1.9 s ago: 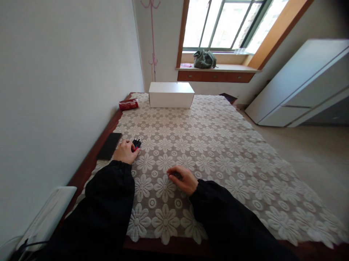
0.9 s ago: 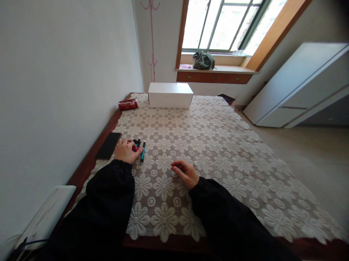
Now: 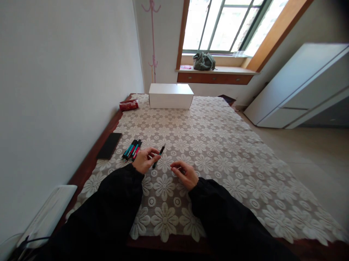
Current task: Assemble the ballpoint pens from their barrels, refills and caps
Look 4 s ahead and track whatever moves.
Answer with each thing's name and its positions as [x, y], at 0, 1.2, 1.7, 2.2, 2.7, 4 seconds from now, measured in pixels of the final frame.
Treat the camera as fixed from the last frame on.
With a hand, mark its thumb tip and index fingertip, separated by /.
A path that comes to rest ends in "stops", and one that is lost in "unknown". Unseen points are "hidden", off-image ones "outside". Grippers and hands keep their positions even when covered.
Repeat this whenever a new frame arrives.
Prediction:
teal pen barrel: [162, 151] [177, 168] stops
black pen tip section: [155, 165] [166, 167] stops
left hand: [161, 157]/[159, 155] [167, 169]/[166, 168] [166, 166]/[163, 170] [167, 170]/[166, 169] stops

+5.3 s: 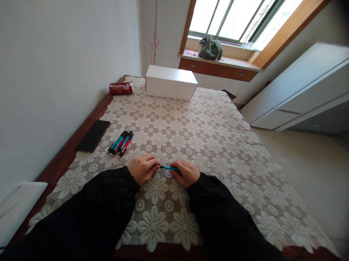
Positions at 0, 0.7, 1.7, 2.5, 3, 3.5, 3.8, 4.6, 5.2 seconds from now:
teal pen barrel: [173, 168] [177, 162] [182, 158] [178, 159] [178, 159] [178, 159] [180, 159] [183, 159] [186, 155]
black pen tip section: [161, 167] [157, 162] [158, 164] [154, 158] stops
thin white pen refill: hidden [165, 162] [170, 165] [167, 161] [166, 165] [168, 165] [170, 165] stops
left hand: [159, 166]/[160, 167] [154, 162]/[157, 162] [157, 166]/[159, 164] [152, 160]/[155, 158] [152, 158]/[154, 154] [157, 166]/[156, 166] [155, 165]/[156, 165] [149, 157]/[155, 156] [150, 158]/[155, 157]
right hand: [171, 170]/[171, 169] [178, 163]/[175, 162] [182, 160]/[178, 156] [177, 163]/[176, 164] [176, 165]/[176, 166] [178, 165]/[177, 167] [182, 165]/[182, 166] [187, 159]/[185, 158] [189, 157]/[186, 155]

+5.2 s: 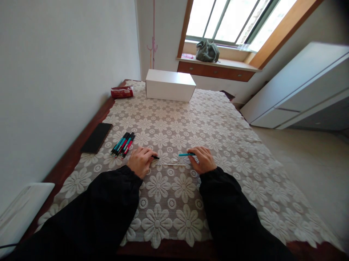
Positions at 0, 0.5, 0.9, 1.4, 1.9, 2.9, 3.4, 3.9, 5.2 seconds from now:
teal pen barrel: [187, 154] [182, 156] [182, 155] [182, 155] [182, 155] [182, 155] [182, 155] [184, 156] [179, 158]
left hand: [152, 158]/[157, 157] [153, 159]/[154, 159] [156, 166]/[158, 162] [155, 165]/[156, 165] [150, 160]/[154, 163] [157, 169]/[158, 166] [159, 167]/[158, 168] [160, 167]/[158, 168] [153, 158]/[156, 157]
right hand: [190, 156]/[187, 154] [186, 159]/[184, 158] [180, 165]/[181, 165] [180, 166]/[181, 167] [178, 167]/[174, 165] [178, 166]/[180, 167] [180, 164]/[180, 165] [186, 157]/[184, 157] [184, 160]/[181, 161]

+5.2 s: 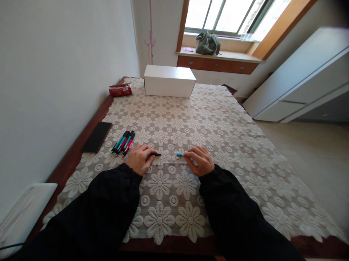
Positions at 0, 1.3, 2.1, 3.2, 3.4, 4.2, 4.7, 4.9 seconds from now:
thin white pen refill: [174, 163] [173, 165] [174, 165] [175, 165] [173, 165] [175, 156] [169, 163] [170, 162]
left hand: [154, 156]/[156, 155] [158, 164]/[158, 165] [158, 161]/[157, 160] unknown
right hand: [185, 158]/[182, 158] [181, 161]/[179, 160] [181, 158]/[181, 160] [181, 158]/[181, 160] [180, 161]/[180, 162] [181, 160]/[180, 162] [177, 163]/[176, 165] [178, 163]/[177, 165]

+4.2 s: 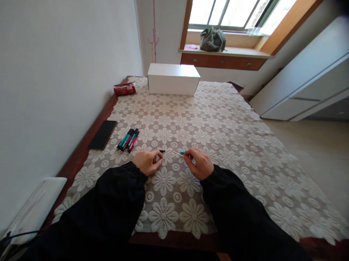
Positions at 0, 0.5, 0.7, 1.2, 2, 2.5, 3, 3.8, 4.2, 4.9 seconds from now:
thin white pen refill: [178, 153] [173, 160] [173, 159] [173, 159] [172, 160] [177, 155] [176, 155] stops
left hand: [161, 161]/[160, 160] [161, 161]/[161, 160] [161, 161]/[161, 160] [162, 161]/[161, 160] [164, 160]/[164, 159] [158, 151]/[159, 151] [158, 154]/[159, 152] [159, 156]/[160, 157] stops
right hand: [185, 157]/[184, 159] [181, 160]/[180, 163] [181, 160]/[180, 162] [181, 160]/[181, 162] [178, 162]/[177, 164] [183, 157]/[181, 159] stops

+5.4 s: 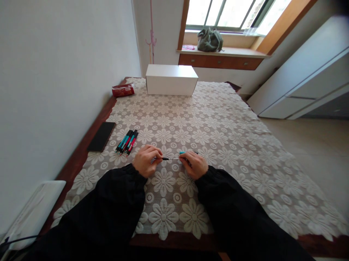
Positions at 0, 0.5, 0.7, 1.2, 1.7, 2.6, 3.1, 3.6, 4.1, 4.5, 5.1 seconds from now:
left hand: [161, 159]/[161, 161] [160, 158]/[162, 159] [159, 158]/[162, 158] [163, 160]/[165, 159] [165, 161]/[168, 157] [163, 160]/[165, 158] [162, 159]/[164, 158] [162, 159]/[164, 157] [163, 160]/[165, 158] stops
right hand: [181, 159]/[178, 161] [179, 161]/[178, 159] [179, 161]/[179, 161] [178, 163]/[178, 159] [177, 164]/[178, 159] [189, 153]/[185, 154] [182, 158]/[181, 158] [183, 157]/[182, 159] [183, 157]/[182, 160] [183, 158]/[182, 160] [181, 159]/[180, 160]

